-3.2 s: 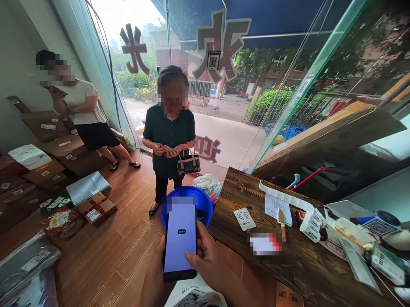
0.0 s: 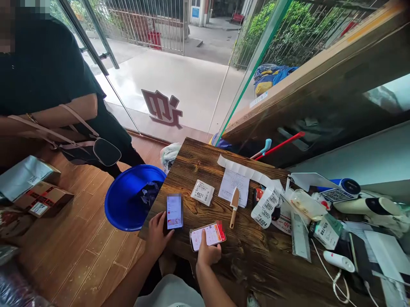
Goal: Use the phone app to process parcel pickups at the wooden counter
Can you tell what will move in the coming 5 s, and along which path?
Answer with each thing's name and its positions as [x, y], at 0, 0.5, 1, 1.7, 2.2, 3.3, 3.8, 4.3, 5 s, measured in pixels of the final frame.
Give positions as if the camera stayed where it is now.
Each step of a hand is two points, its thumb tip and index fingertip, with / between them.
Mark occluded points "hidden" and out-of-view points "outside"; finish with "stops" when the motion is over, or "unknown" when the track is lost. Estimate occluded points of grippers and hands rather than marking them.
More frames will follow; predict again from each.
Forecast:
smartphone in an orange-brown case: [208, 236] [206, 233] [206, 233] [205, 234] [199, 245] [174, 256] [170, 253] [170, 258] [169, 253]
left hand: [169, 227]/[167, 214] [167, 228]/[170, 230] [166, 227]/[168, 227] [165, 227]/[168, 227] [181, 241]/[184, 241] [155, 285]/[169, 230] [154, 279]/[167, 228] [153, 282]/[168, 229] [155, 274]/[167, 227]
right hand: [205, 228]/[216, 240] [198, 230]/[218, 234] [198, 233]/[218, 233] [198, 232]/[218, 232] [191, 245]/[208, 235] [174, 254]/[178, 239] [176, 252]/[175, 239] [163, 252]/[175, 236] [175, 246]/[175, 234]

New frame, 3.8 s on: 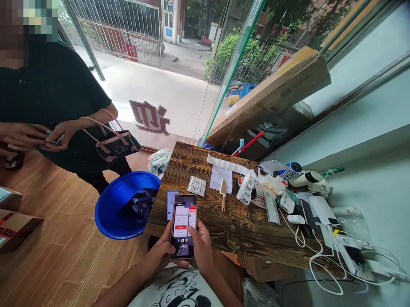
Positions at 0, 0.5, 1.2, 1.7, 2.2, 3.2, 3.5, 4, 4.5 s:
right hand: [189, 223]/[184, 219] [180, 224]/[184, 216] [187, 220]/[185, 214] [192, 214]/[188, 208] [188, 223]/[186, 207] [188, 213]/[187, 206] [184, 212]/[187, 203] [185, 216]/[188, 204] [187, 212]/[187, 203]

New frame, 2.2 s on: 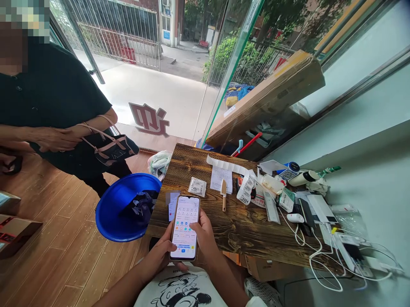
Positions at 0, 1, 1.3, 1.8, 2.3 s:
right hand: [190, 223]/[187, 208] [190, 213]/[188, 206] [186, 213]/[189, 203] [187, 217]/[189, 204] [189, 212]/[189, 204]

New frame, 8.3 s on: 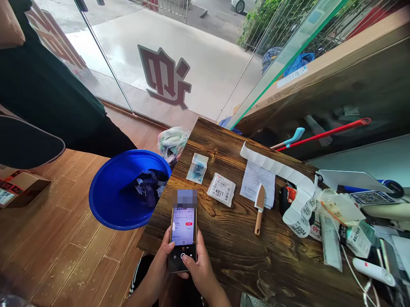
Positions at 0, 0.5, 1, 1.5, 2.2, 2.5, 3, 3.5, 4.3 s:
smartphone in an orange-brown case: [183, 236] [183, 235] [182, 235] [184, 247] outside outside outside outside outside
left hand: [176, 239]/[178, 223] [175, 238]/[178, 223] [174, 239]/[178, 223] [171, 256]/[174, 227] outside/[184, 278] unknown
right hand: [184, 254]/[191, 223] [184, 253]/[191, 223] [181, 255]/[189, 222] [197, 283]/[192, 231] unknown

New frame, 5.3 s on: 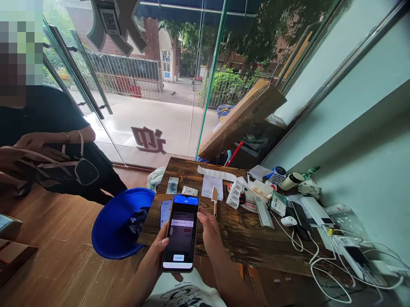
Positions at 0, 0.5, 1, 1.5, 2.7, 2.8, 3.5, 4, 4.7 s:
left hand: [168, 236]/[175, 216] [166, 239]/[173, 218] [165, 240]/[173, 219] [165, 243]/[172, 219] [152, 218]/[146, 218] stops
right hand: [196, 212]/[187, 214] [199, 208]/[189, 216] [196, 214]/[184, 212] [195, 213]/[184, 211] [189, 217]/[189, 221] [191, 218]/[190, 221] [181, 248]/[192, 221] [180, 249]/[187, 223] [179, 248]/[185, 227]

